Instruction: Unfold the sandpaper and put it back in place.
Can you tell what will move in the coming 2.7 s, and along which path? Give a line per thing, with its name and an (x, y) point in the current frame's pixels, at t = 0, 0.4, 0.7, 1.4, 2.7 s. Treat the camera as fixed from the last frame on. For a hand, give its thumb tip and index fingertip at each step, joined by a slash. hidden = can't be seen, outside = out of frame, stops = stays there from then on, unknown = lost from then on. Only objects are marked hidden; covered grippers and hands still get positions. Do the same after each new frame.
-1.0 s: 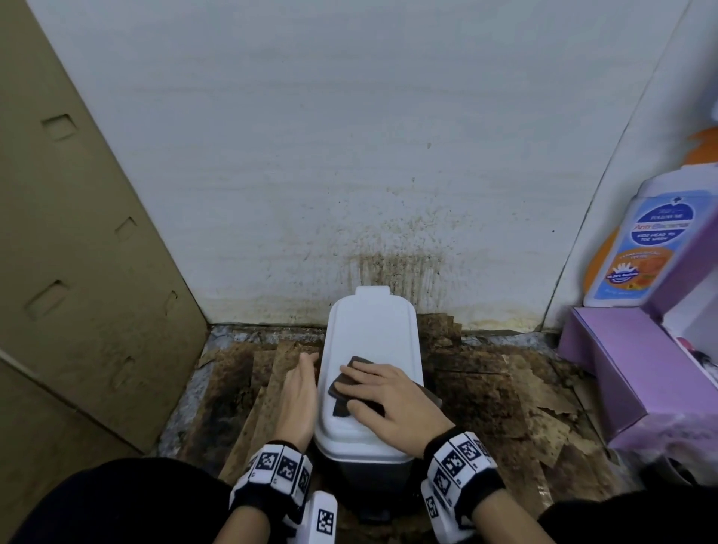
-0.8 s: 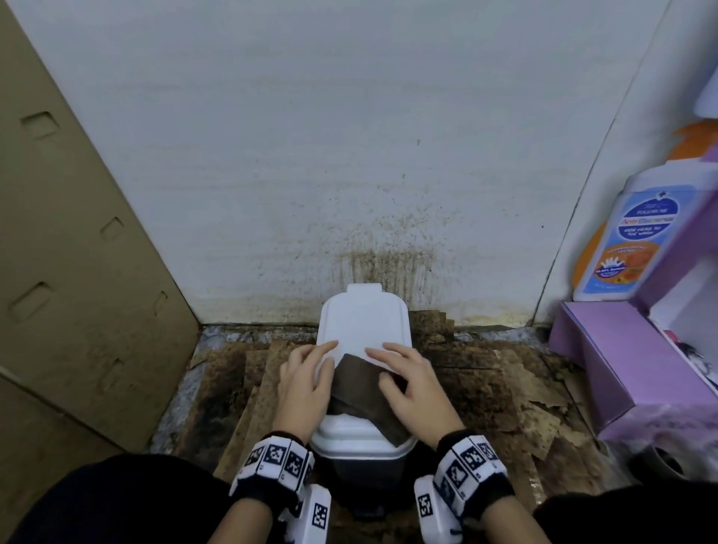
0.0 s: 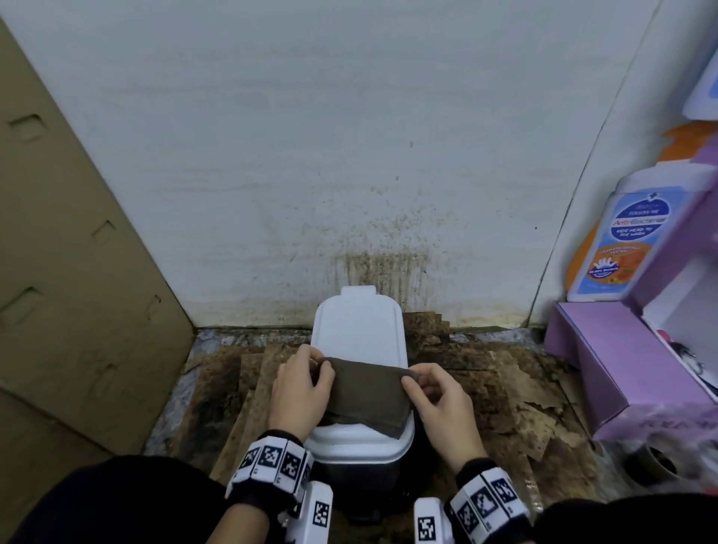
dark brown sandpaper: (366, 395) (359, 391) (383, 362) (694, 335) (695, 533)
left hand: (326, 362)/(324, 369) (321, 356)/(320, 361) (343, 330)/(344, 335) (631, 272)/(619, 274) (666, 482)/(662, 478)
right hand: (407, 380)/(407, 378) (398, 376)/(397, 378) (430, 345)/(429, 344) outside outside

